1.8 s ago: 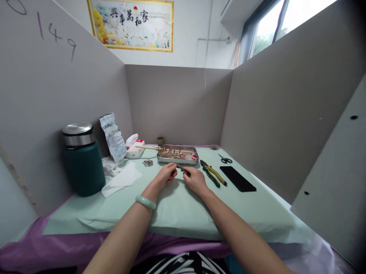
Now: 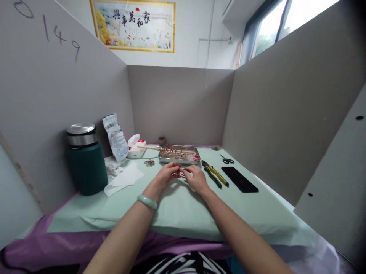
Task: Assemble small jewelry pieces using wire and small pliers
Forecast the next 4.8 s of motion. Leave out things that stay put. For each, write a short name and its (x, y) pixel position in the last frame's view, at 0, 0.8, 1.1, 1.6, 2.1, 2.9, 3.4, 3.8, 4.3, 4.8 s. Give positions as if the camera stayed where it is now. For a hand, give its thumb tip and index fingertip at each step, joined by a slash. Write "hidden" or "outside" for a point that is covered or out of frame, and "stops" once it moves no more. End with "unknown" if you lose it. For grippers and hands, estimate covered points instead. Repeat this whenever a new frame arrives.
small black-handled pliers: (186, 174) (199, 177) stops
left hand: (180, 168)/(180, 166) (179, 165)/(181, 165) (178, 163)/(179, 165) (176, 163)/(177, 165) (178, 163)/(179, 165) (175, 160)/(178, 161) (176, 161)/(178, 162) stops
right hand: (184, 171)/(182, 172) (177, 177)/(178, 183) (177, 179)/(179, 186) (175, 179)/(178, 184) (175, 179)/(178, 185) (177, 176)/(178, 181) (176, 176)/(178, 182) (175, 178)/(176, 184) (176, 175)/(177, 181) (177, 175)/(179, 181)

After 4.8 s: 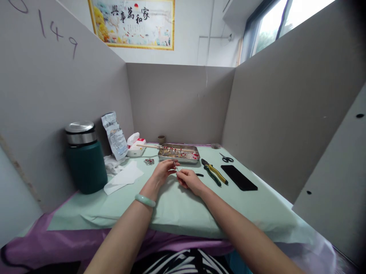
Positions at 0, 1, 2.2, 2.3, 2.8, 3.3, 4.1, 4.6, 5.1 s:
left hand: (175, 163)/(177, 161) (175, 163)/(177, 162) (176, 161)/(177, 161) (175, 161)/(177, 161) (173, 160)/(175, 159) (174, 171)/(176, 159) (175, 168)/(174, 159) (177, 163)/(178, 163) (177, 164)/(178, 164)
right hand: (176, 173)/(178, 179) (176, 173)/(178, 180) (175, 174)/(177, 182) (175, 174)/(177, 182) (179, 167)/(180, 175) (180, 167)/(180, 175) (178, 169)/(179, 178) (175, 173)/(178, 182) (185, 167)/(183, 171)

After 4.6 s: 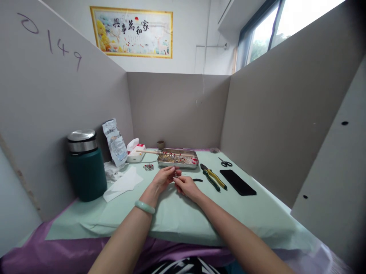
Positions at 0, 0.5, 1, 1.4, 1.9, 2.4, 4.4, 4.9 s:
small black-handled pliers: (196, 180) (196, 180) (196, 180) (196, 180) (183, 182) (183, 181) (189, 184) (189, 184)
left hand: (176, 168)/(178, 168) (176, 170)/(178, 170) (178, 171)/(177, 176) (181, 173)/(180, 177) (178, 174)/(180, 173) (178, 173)/(179, 175) (175, 171)/(176, 171) (174, 171)/(176, 171)
right hand: (174, 178)/(177, 187) (184, 173)/(183, 177) (181, 178)/(180, 180) (184, 174)/(181, 175) (183, 182)/(185, 182) (182, 181)/(184, 182) unknown

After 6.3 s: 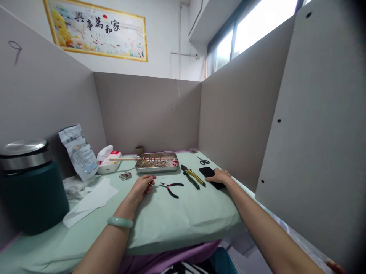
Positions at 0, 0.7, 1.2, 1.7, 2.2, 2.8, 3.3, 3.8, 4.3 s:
small black-handled pliers: (170, 187) (170, 187) (170, 187) (170, 187) (170, 187) (167, 181) (165, 175) (167, 179) (162, 179)
small wire jewelry piece: (154, 181) (154, 182) (155, 181) (154, 181) (154, 181) (152, 180) (152, 178) (153, 178) (154, 169)
left hand: (156, 177)/(156, 178) (156, 177)/(156, 178) (157, 177)/(156, 178) (156, 178)/(156, 178) (156, 178)/(156, 179) (154, 177)/(152, 179) (154, 177)/(153, 178) (155, 177)/(155, 178) (154, 168)/(155, 168)
right hand: (206, 179)/(215, 173) (207, 178)/(214, 171) (212, 176)/(215, 170) (223, 180)/(214, 175) (217, 178)/(211, 174) (156, 191)/(162, 182) (165, 176)/(162, 174) (162, 176)/(162, 172) (155, 176)/(156, 180)

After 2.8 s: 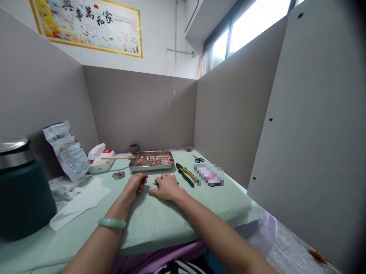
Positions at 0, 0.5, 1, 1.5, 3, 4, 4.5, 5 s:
small black-handled pliers: (161, 179) (159, 173) (161, 178) (156, 178) (150, 175) stops
small wire jewelry piece: (146, 179) (146, 177) (147, 177) (148, 168) stops
left hand: (148, 176)/(146, 178) (148, 175)/(146, 177) (148, 175)/(149, 176) (148, 166)/(149, 167) (147, 165)/(147, 167) (148, 165)/(146, 168) stops
right hand: (150, 189)/(157, 181) (159, 175)/(157, 173) (156, 175)/(156, 170) (149, 175)/(149, 178) (148, 182)/(149, 172) (152, 179)/(152, 176) stops

